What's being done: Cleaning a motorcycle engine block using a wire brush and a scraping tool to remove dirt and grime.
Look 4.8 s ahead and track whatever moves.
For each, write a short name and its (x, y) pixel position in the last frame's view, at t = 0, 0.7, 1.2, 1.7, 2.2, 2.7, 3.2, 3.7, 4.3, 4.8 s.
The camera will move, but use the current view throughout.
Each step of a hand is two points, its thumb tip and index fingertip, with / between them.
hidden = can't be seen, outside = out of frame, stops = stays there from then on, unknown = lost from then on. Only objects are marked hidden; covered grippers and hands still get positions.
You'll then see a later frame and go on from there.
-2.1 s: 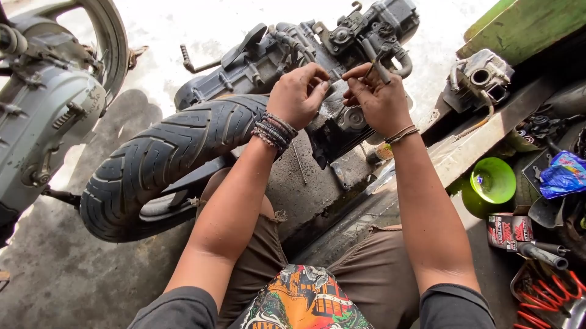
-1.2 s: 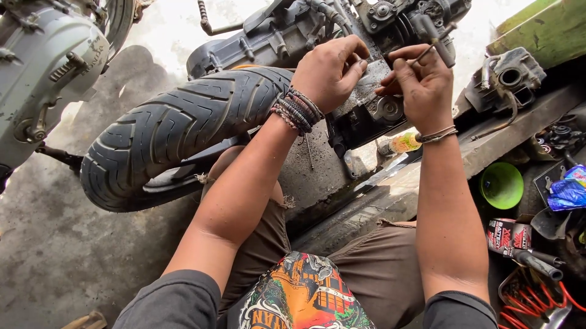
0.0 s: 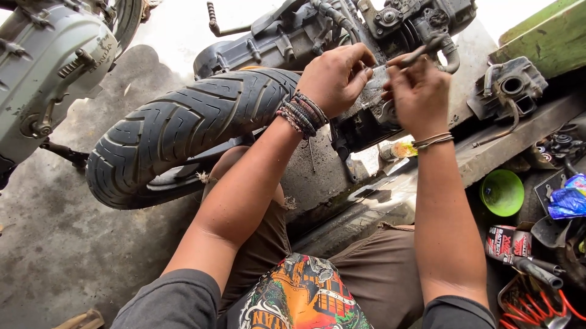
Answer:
T-handle socket wrench: (407, 58) (409, 59) (403, 62) (486, 115) (456, 141) (376, 181) (430, 203) (436, 213) (437, 187) (375, 149)
left hand: (369, 73)/(368, 69) (368, 72)/(367, 70) (370, 72)/(370, 72) (450, 111)/(450, 101) (420, 174)/(426, 136) (360, 186)/(357, 185) (412, 206)/(412, 205) (420, 215)/(418, 214) (420, 192)/(418, 194) (374, 152)/(376, 152)
right hand: (390, 65)/(395, 70) (386, 73)/(387, 74) (383, 74)/(382, 73) (535, 101)/(517, 104) (444, 140)/(427, 146) (442, 195)/(444, 199) (476, 240)/(473, 243) (466, 259)/(465, 262) (468, 200)/(472, 202) (421, 112)/(421, 111)

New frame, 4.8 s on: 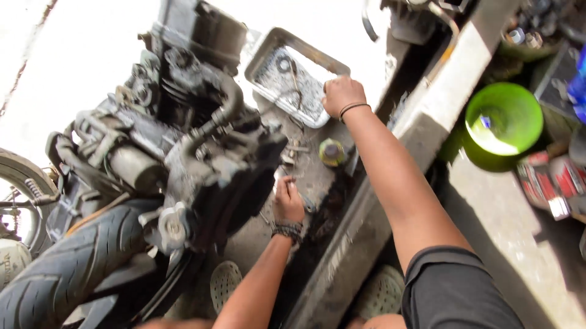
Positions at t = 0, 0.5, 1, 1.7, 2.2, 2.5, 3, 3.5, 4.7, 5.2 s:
T-handle socket wrench: (290, 180) hidden hidden hidden hidden hidden hidden hidden hidden (302, 164)
small cleaning brush: hidden hidden (302, 87) (228, 75) (178, 53) outside (202, 24) (231, 32) (235, 16) (270, 7)
left hand: (290, 186)/(294, 181) (305, 176)/(302, 175) (318, 178)/(307, 162) (61, 216)/(56, 201) (115, 177)/(93, 162) (102, 159)/(82, 146) (104, 115)/(98, 100) (111, 107)/(113, 96) (105, 112)/(112, 100) (115, 109)/(113, 95)
right hand: (325, 100)/(328, 96) (309, 105)/(307, 106) (320, 89)/(322, 91) (250, 60)/(257, 56) (209, 53)/(199, 44) outside (229, 26)/(217, 7) (251, 21)/(257, 18) (255, 20)/(265, 34) (283, 14)/(293, 29)

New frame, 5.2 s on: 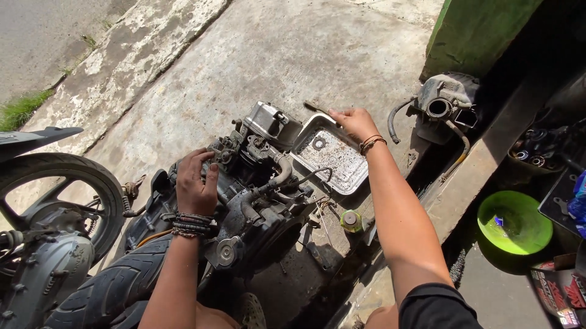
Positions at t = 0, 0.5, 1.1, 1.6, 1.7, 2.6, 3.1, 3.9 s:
small cleaning brush: (320, 110) (287, 107) (291, 135) (304, 154) (300, 151) (294, 154) (300, 148) (314, 131)
left hand: (214, 163)/(214, 155) (217, 163)/(215, 155) (231, 165)/(225, 152) (227, 165)/(223, 153) (227, 166)/(223, 153) (232, 162)/(228, 151) (232, 163)/(229, 152) (226, 161)/(226, 150)
right hand: (328, 116)/(333, 124) (293, 110)/(303, 124) (300, 135)/(307, 141) (309, 152)/(322, 152) (305, 149)/(320, 149) (298, 152)/(305, 145) (307, 146)/(324, 138) (320, 128)/(337, 134)

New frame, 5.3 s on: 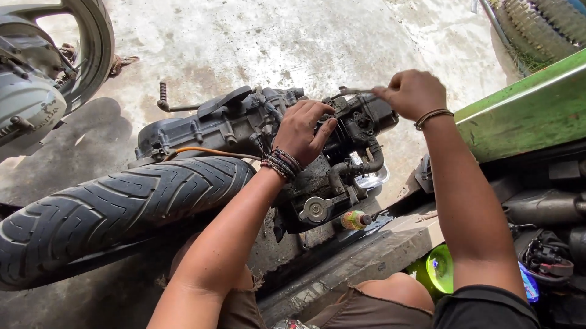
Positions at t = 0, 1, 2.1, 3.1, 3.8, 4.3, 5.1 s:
small cleaning brush: (360, 90) (412, 139) (410, 142) (406, 140) (403, 143) (409, 142) (381, 150)
left hand: (335, 120)/(333, 113) (354, 132)/(351, 129) (338, 129)/(367, 114) (354, 136)/(361, 119) (357, 138)/(362, 119) (361, 136)/(360, 119) (357, 132)/(356, 109)
right hand: (375, 93)/(389, 99) (421, 154)/(411, 165) (419, 157)/(409, 170) (415, 155)/(405, 164) (412, 159)/(403, 169) (413, 158)/(404, 164) (390, 164)/(388, 164)

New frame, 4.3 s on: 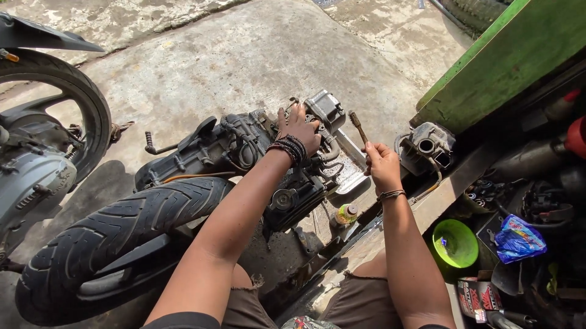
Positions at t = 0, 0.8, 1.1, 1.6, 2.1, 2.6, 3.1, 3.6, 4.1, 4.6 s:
small cleaning brush: (360, 130) (338, 142) (330, 115) (323, 134) (317, 111) (329, 147) (304, 148) (292, 142) (298, 152) (281, 140)
small thin white stick: hidden hidden hidden hidden (257, 125) (248, 122) (225, 117) stops
left hand: (320, 135)/(317, 122) (309, 131)/(305, 114) (284, 135)/(285, 125) (280, 131)/(280, 124) (268, 120)/(269, 117) (258, 116)/(259, 112) (237, 110)/(239, 107) stops
right hand: (367, 142)/(363, 150) (348, 152)/(348, 153) (342, 123)/(350, 124) (338, 138)/(348, 142) (332, 111)/(345, 116) (339, 143)/(352, 144) (306, 143)/(334, 144) (297, 137)/(319, 148) (306, 148)/(322, 149) (288, 134)/(301, 138)

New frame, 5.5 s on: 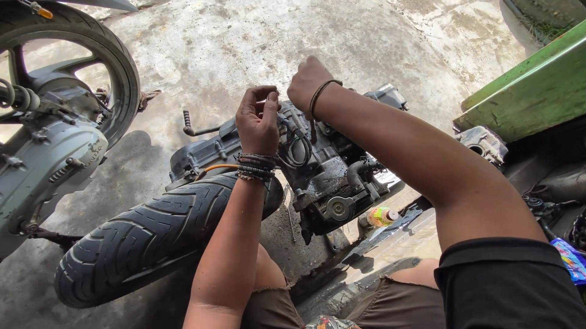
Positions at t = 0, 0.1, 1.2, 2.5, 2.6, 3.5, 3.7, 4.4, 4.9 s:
small cleaning brush: hidden hidden hidden (318, 90) (331, 103) (342, 98) (337, 104) (364, 82) (361, 117)
left hand: (274, 95)/(276, 92) (276, 97)/(278, 94) (300, 104)/(301, 106) (298, 102)/(295, 93) (302, 102)/(295, 94) (307, 102)/(298, 92) (309, 103)/(299, 91) (314, 107)/(304, 93) (317, 108)/(304, 97)
right hand: (306, 117)/(307, 102) (287, 85)/(303, 86) (324, 127)/(329, 117) (323, 79)/(343, 73) (335, 95)/(360, 89) (351, 90)/(371, 85) (344, 95)/(366, 90) (376, 76)/(402, 75) (374, 107)/(386, 100)

